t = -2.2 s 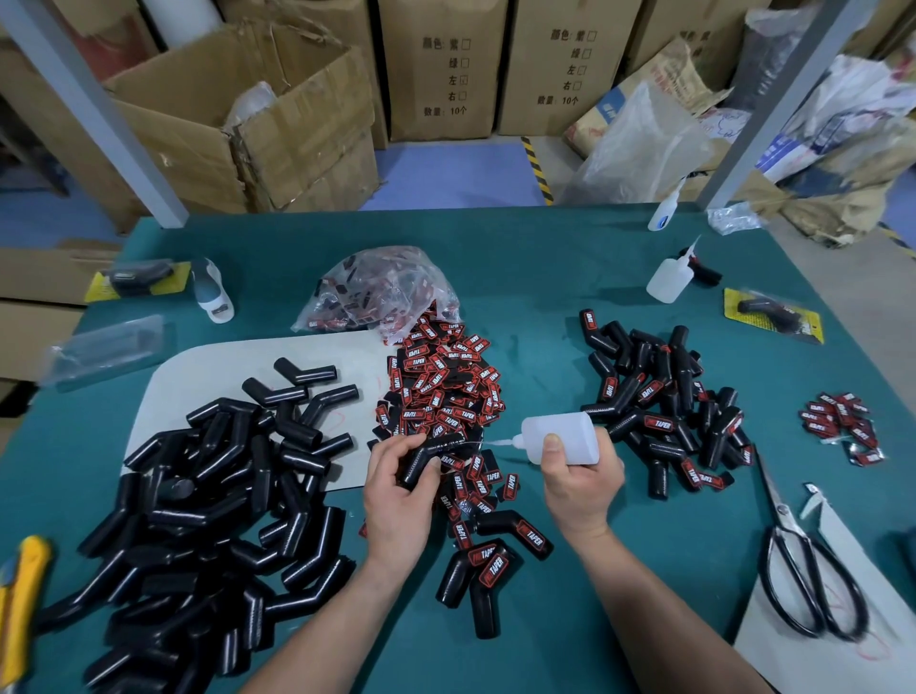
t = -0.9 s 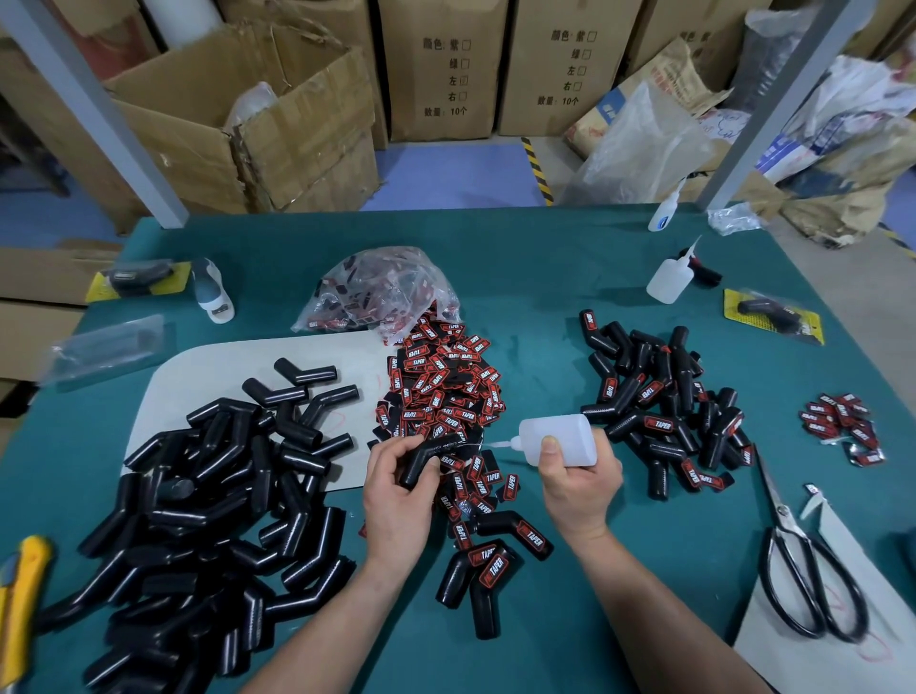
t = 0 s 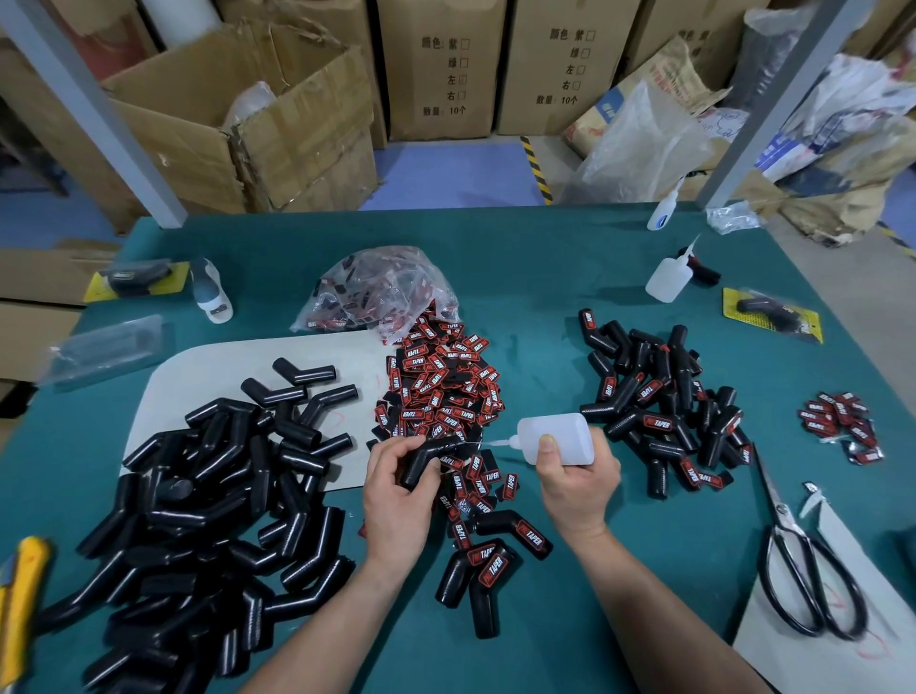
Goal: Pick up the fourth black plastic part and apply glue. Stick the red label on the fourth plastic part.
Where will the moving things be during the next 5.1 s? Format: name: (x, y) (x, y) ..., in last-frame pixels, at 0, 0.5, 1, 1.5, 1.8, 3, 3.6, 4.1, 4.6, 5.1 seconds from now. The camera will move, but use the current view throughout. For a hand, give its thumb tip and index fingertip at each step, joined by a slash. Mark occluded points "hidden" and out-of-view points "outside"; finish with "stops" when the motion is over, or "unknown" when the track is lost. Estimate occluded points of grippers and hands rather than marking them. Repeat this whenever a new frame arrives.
white squeeze glue bottle: (554, 439) (553, 441) (550, 443) (572, 431) (568, 432) (563, 430) (532, 418) stops
right hand: (543, 437)/(561, 450) (542, 437)/(555, 451) (540, 438)/(554, 454) (574, 421)/(569, 422) (568, 423)/(567, 430) (563, 422)/(566, 416) (517, 425)/(527, 408) (527, 419)/(566, 387) (508, 421)/(523, 416) (514, 422)/(552, 391)

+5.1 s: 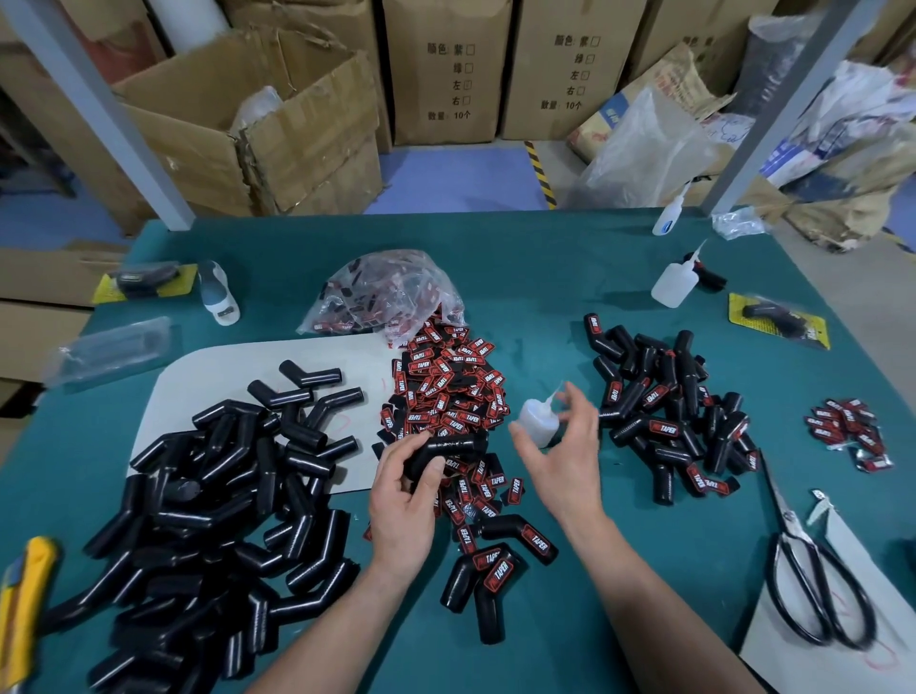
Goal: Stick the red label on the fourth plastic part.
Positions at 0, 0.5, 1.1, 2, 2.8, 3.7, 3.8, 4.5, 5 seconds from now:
black angled plastic part: (438, 448) (419, 442) (432, 450) (422, 407) (426, 419) (441, 431) stops
left hand: (439, 453)/(428, 429) (419, 453)/(411, 427) (437, 466)/(434, 431) (432, 415)/(420, 401) (433, 428)/(418, 410) (446, 440)/(434, 409) stops
right hand: (520, 426)/(557, 396) (480, 470)/(483, 454) (476, 469)/(476, 451) (463, 418)/(458, 419) (474, 423)/(475, 409) (489, 413)/(482, 411) (491, 413)/(484, 410) (474, 420)/(469, 422) (468, 426)/(464, 424)

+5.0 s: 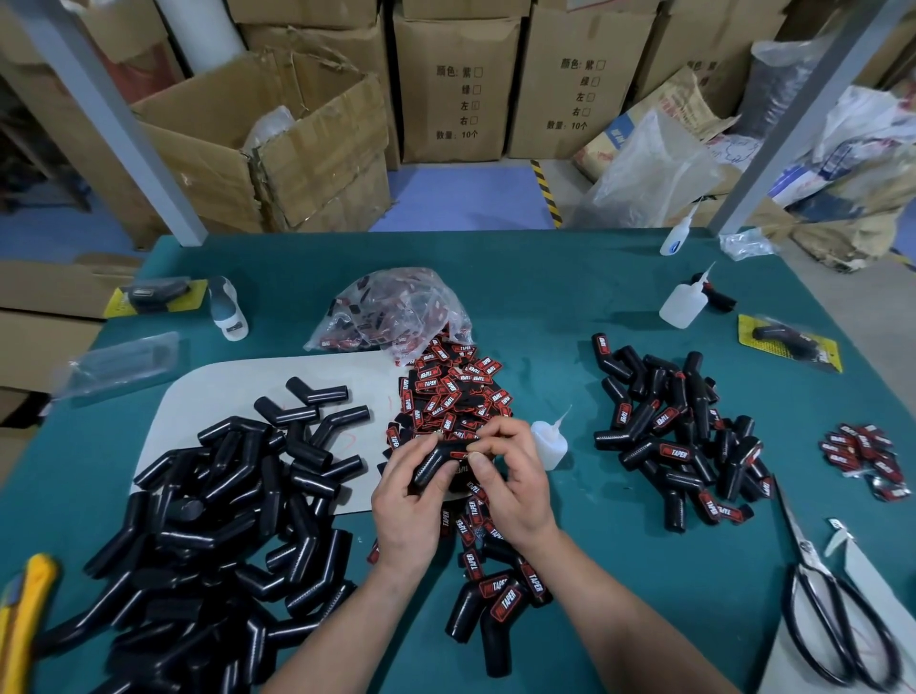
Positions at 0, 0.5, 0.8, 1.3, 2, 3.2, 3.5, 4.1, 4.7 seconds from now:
small red label: (459, 455) (478, 443) (463, 453) (458, 455) (457, 454) (458, 449) (459, 450) (455, 448) (463, 455)
right hand: (476, 448)/(471, 445) (494, 435)/(487, 431) (479, 442)/(472, 440) (475, 447)/(468, 446) (473, 444)/(468, 442) (458, 455)/(456, 456) (456, 455)/(461, 467) (462, 450)/(461, 467) (457, 456)/(464, 477)

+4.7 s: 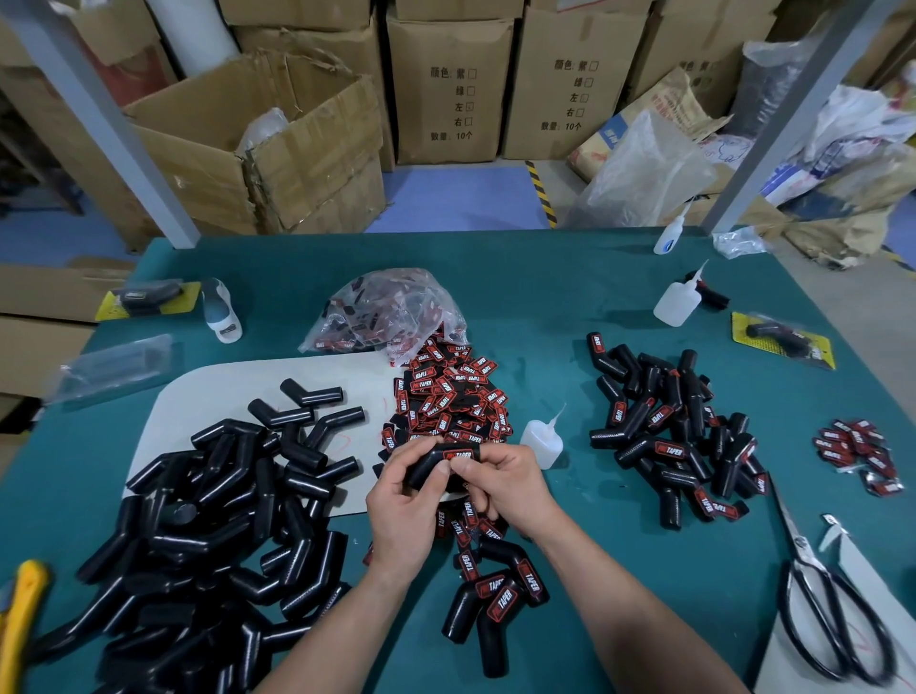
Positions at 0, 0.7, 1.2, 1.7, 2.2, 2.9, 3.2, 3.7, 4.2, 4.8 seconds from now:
left hand: (441, 466)/(436, 441) (442, 467)/(440, 442) (443, 463)/(433, 442) (442, 466)/(433, 450) (446, 463)/(430, 450) (430, 461)/(426, 453) (434, 462)/(429, 453) (442, 461)/(434, 453) (437, 463)/(432, 457) (430, 465)/(425, 457)
right hand: (453, 456)/(460, 477) (453, 461)/(455, 470) (455, 457)/(453, 466) (456, 459)/(450, 463) (455, 461)/(450, 461) (452, 464)/(445, 462) (467, 453)/(452, 466) (455, 458)/(452, 470) (459, 451)/(475, 495) (455, 457)/(462, 488)

